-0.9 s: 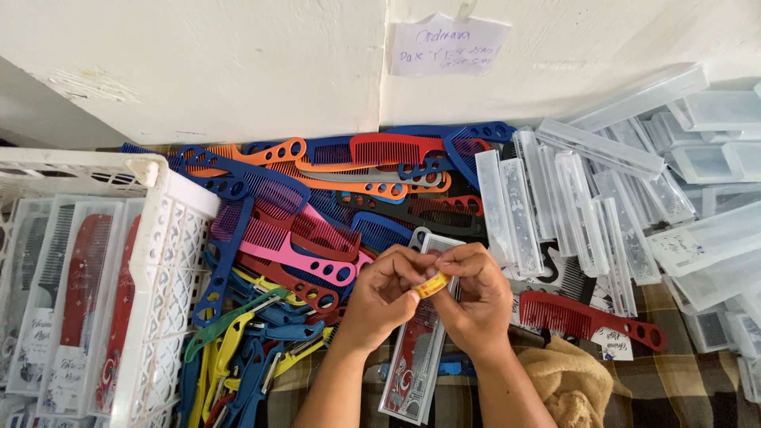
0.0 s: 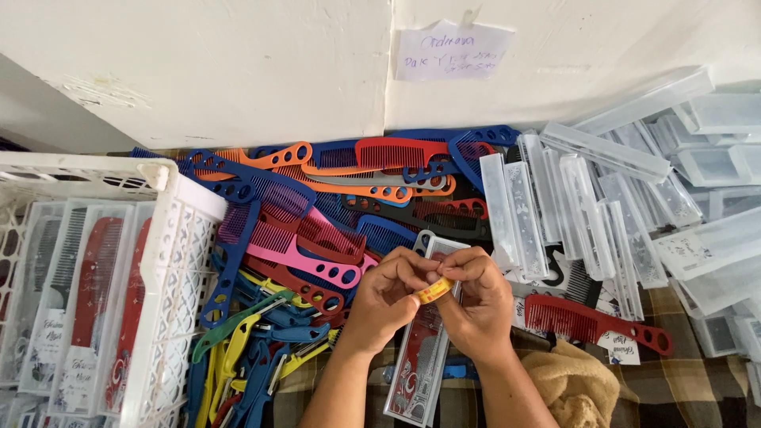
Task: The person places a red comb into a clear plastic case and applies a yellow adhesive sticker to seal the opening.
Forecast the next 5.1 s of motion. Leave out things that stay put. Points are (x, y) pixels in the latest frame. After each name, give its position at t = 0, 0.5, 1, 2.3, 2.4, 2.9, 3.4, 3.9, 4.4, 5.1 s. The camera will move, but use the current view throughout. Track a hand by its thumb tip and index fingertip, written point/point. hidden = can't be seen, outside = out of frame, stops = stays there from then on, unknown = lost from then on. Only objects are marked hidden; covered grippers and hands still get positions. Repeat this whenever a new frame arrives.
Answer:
yellow tape roll: (434, 289) (446, 285) (442, 275) (452, 265) (451, 264) (449, 266) (451, 265) (451, 263) (455, 264) (448, 269)
left hand: (419, 294)/(424, 292) (431, 290)/(433, 287) (431, 286)/(430, 270) (432, 275)/(434, 268) (433, 276)/(434, 268) (432, 273)/(432, 275) (436, 280)/(434, 263) (432, 273)/(434, 262) (436, 273)/(436, 272) (429, 270)/(435, 279)
right hand: (432, 279)/(449, 280) (438, 275)/(456, 276) (442, 272)/(462, 274) (446, 266)/(467, 276) (447, 266)/(466, 275) (445, 267)/(464, 276) (449, 266)/(467, 274) (449, 262)/(463, 266) (452, 262)/(464, 268) (448, 264)/(455, 266)

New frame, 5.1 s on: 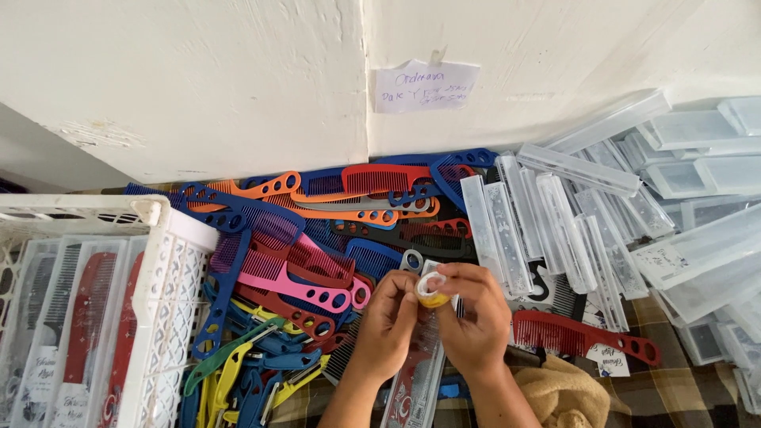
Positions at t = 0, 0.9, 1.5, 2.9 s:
yellow tape roll: (433, 290) (432, 284) (418, 280) (394, 269)
blue utility cutter: (447, 390) (447, 390) (447, 390) (485, 416)
left hand: (414, 292)/(422, 300) (407, 291)/(413, 299) (399, 290)/(405, 293) (369, 278)/(382, 265)
right hand: (432, 285)/(438, 287) (430, 279)/(442, 274) (441, 283)/(442, 261) (511, 417)/(499, 411)

